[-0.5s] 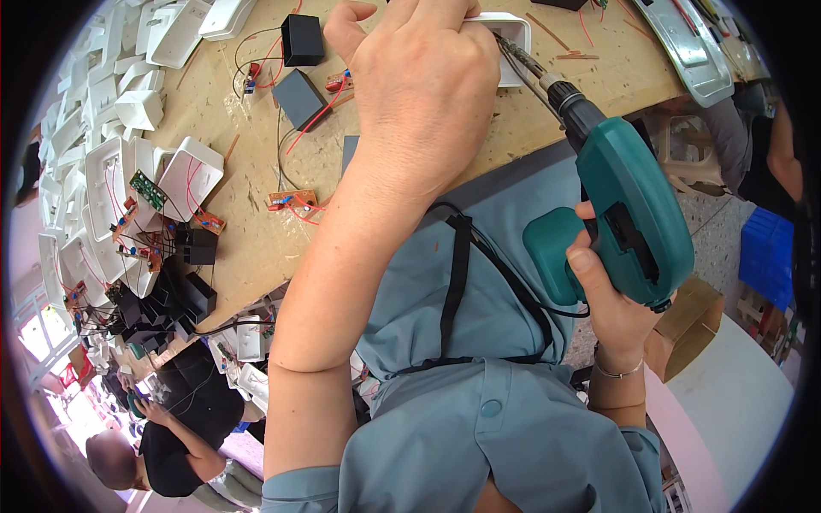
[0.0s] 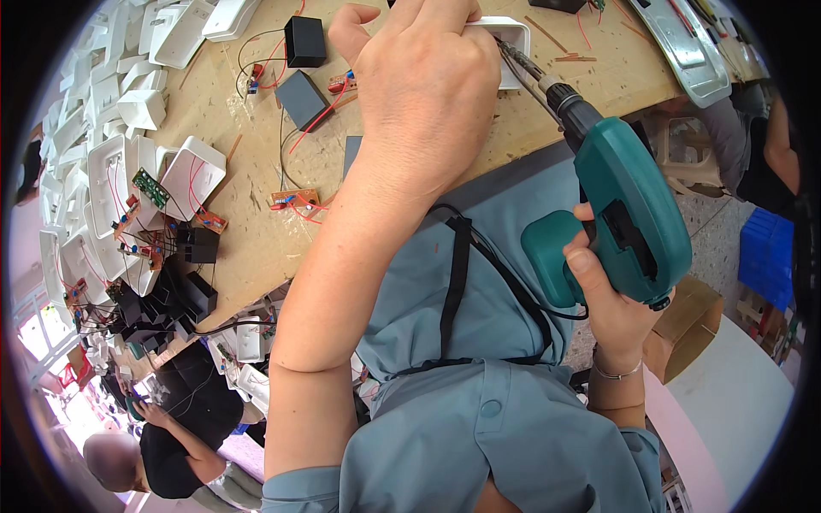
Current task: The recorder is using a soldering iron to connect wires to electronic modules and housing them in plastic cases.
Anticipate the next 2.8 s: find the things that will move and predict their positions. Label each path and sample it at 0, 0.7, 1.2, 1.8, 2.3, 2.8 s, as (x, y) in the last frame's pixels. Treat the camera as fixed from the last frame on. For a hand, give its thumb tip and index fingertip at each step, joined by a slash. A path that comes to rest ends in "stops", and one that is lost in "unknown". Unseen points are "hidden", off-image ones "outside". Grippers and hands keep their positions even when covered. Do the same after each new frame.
green soldering gun: (621, 205) (627, 215) (701, 252) hidden hidden hidden
left hand: (490, 25)/(487, 39) (476, 34)/(473, 49) (485, 23)/(478, 35) (476, 69)/(471, 48) (349, 308)/(333, 297) (407, 329)/(395, 322)
right hand: (574, 252)/(599, 202) (578, 262)/(608, 204) (658, 270)/(695, 207) unknown

